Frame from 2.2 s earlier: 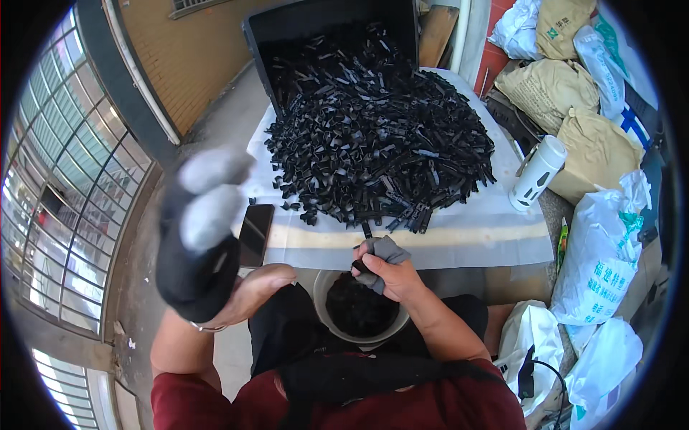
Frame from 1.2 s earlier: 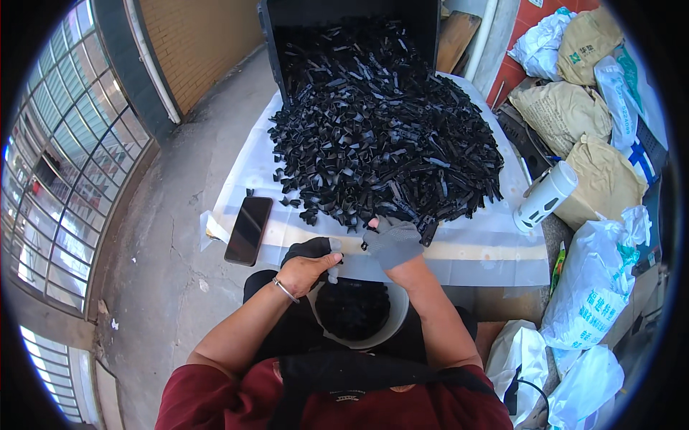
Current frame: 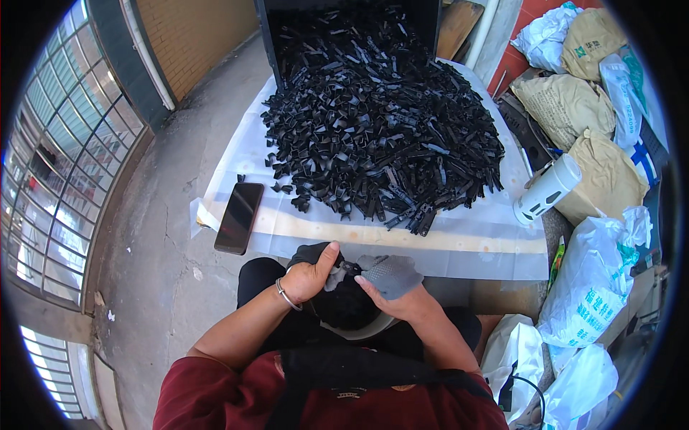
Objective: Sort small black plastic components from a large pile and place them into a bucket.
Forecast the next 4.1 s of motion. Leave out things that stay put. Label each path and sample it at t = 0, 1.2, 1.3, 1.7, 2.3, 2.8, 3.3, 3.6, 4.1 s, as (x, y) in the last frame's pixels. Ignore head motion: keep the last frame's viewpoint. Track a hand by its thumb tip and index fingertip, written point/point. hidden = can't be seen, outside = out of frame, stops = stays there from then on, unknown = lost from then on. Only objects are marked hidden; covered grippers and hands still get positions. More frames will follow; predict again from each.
long black plastic strip: (394, 221) (387, 226) (377, 239) (359, 257) (357, 261) (350, 265) (350, 271) (349, 271) hidden
small black plastic clip: hidden (342, 219) (348, 221) (350, 254) (350, 256) (345, 261) (341, 264) (339, 264) hidden
left hand: (335, 244)/(338, 258) (339, 221)/(332, 212) (347, 230)/(339, 226) (355, 246)/(354, 254) (346, 243)/(344, 254) (349, 247)/(351, 262) (342, 251)/(338, 267) (335, 245)/(333, 257) (349, 264)/(344, 269)
right hand: (360, 279)/(362, 260) (389, 235)/(395, 227) (380, 248)/(384, 237) (357, 267)/(359, 250) (362, 269)/(362, 249) (351, 276)/(354, 266) (354, 285)/(360, 267) (353, 282)/(359, 270) (350, 288)/(352, 273)

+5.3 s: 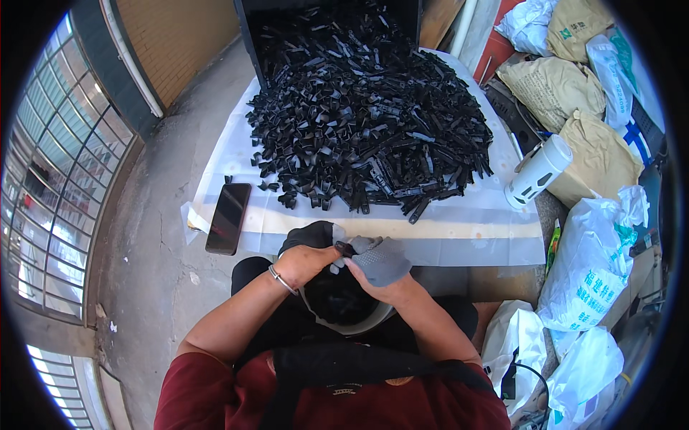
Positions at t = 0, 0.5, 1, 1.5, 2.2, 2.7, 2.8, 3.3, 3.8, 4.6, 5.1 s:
left hand: (339, 247)/(338, 243) (328, 237)/(332, 254) (339, 247)/(333, 256) (329, 210)/(331, 201) (341, 242)/(337, 228) (324, 235)/(327, 249) (327, 236)/(327, 249) (321, 221)/(314, 218) (326, 209)/(322, 194) (311, 224)/(318, 217) (334, 231)/(332, 218)
right hand: (348, 262)/(352, 245) (351, 266)/(355, 250) (338, 274)/(342, 259) (367, 216)/(371, 205) (346, 257)/(348, 241) (350, 261)/(354, 244) (349, 262)/(351, 244) (364, 233)/(369, 228) (375, 221)/(371, 216) (401, 215)/(405, 209) (384, 223)/(387, 211)

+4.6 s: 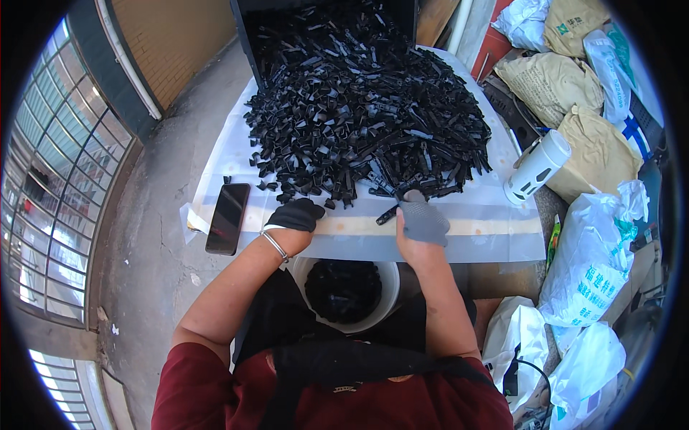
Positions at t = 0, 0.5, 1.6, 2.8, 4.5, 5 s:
long black plastic strip: (388, 215) (384, 205) (353, 252) hidden hidden hidden
small black plastic clip: hidden (335, 223) (343, 244) hidden hidden hidden
long black plastic strip: hidden hidden (386, 211) (366, 218) hidden hidden
long black plastic strip: hidden hidden hidden hidden (400, 211) (370, 223)
left hand: (311, 221)/(318, 214) (334, 228)/(331, 215) (341, 229)/(343, 241) (325, 206)/(325, 195) (331, 202)/(327, 194) (335, 213)/(327, 208)
right hand: (400, 211)/(404, 204) (383, 218)/(386, 206) (353, 261)/(355, 245) (386, 219)/(380, 209) (407, 221)/(409, 210) (372, 231)/(377, 225)

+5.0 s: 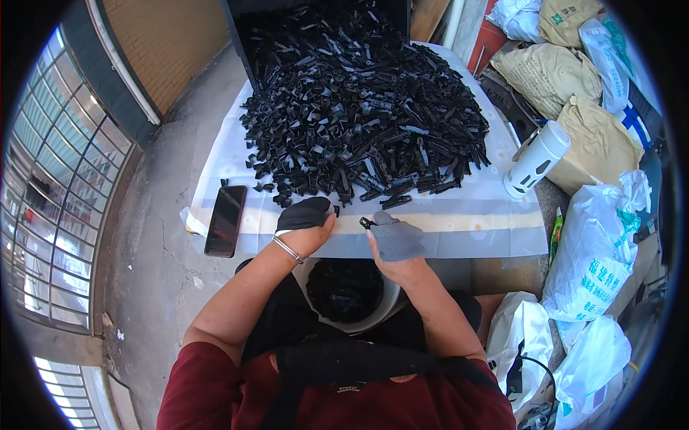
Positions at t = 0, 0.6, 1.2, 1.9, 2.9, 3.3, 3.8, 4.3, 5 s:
long black plastic strip: (367, 224) (347, 227) (345, 244) (343, 248) hidden hidden hidden hidden hidden
small black plastic clip: (336, 211) (332, 221) (339, 241) (335, 243) hidden hidden hidden hidden hidden
long black plastic strip: (396, 201) (396, 201) (396, 201) (396, 201) (385, 209) (372, 220) (353, 235) (349, 243) (335, 257)
left hand: (332, 215)/(324, 210) (332, 220)/(328, 213) (337, 240)/(338, 247) (329, 231)/(333, 241) (340, 208)/(333, 198) (323, 214)/(316, 212) (335, 236)/(338, 242) (330, 227)/(338, 240) (325, 246)/(327, 257)
right hand: (369, 232)/(374, 225) (347, 241)/(359, 228) (346, 255)/(345, 239) (350, 257)/(351, 237) (381, 210)/(392, 208) (392, 219)/(402, 216) (358, 246)/(361, 233) (357, 257)/(361, 240) (340, 268)/(341, 252)

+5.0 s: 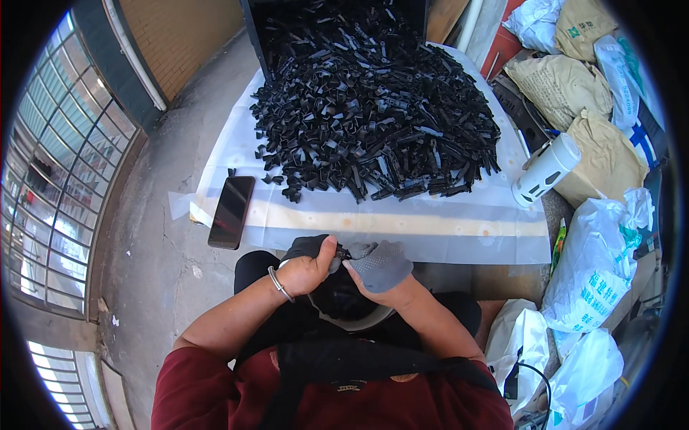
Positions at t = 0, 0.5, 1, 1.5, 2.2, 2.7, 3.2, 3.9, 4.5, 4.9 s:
long black plastic strip: hidden hidden hidden (371, 208) (352, 248) (350, 247) hidden hidden hidden hidden
long black plastic strip: hidden hidden hidden hidden (408, 205) (408, 205) (401, 205) (348, 247) stops
left hand: (334, 242)/(335, 253) (336, 217)/(328, 209) (328, 203)/(330, 190) (310, 201)/(319, 205) (349, 259)/(339, 253) (339, 229)/(342, 238) (321, 198)/(313, 187) (327, 242)/(333, 217) (331, 239)/(340, 251) (335, 235)/(336, 250)
right hand: (347, 265)/(350, 249) (357, 252)/(364, 233) (389, 206)/(390, 195) (384, 214)/(387, 208) (342, 259)/(347, 241) (355, 258)/(357, 240) (406, 213)/(414, 209) (356, 256)/(353, 235) (343, 263)/(349, 244) (356, 262)/(360, 246)

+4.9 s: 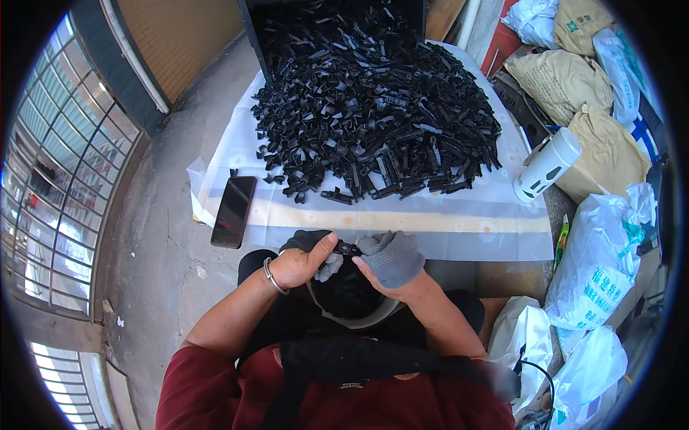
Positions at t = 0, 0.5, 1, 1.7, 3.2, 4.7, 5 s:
long black plastic strip: (337, 197) (337, 197) (347, 208) (344, 237) hidden hidden hidden
left hand: (335, 234)/(337, 249) (330, 240)/(322, 249) (309, 205)/(311, 196) (338, 234)/(342, 245) (322, 211)/(327, 202) (335, 237)/(331, 225) (340, 239)/(330, 231)
right hand: (356, 261)/(360, 245) (342, 263)/(347, 249) (359, 218)/(369, 215) (345, 250)/(350, 234) (409, 221)/(414, 215) (419, 205)/(413, 188) (389, 219)/(398, 210)

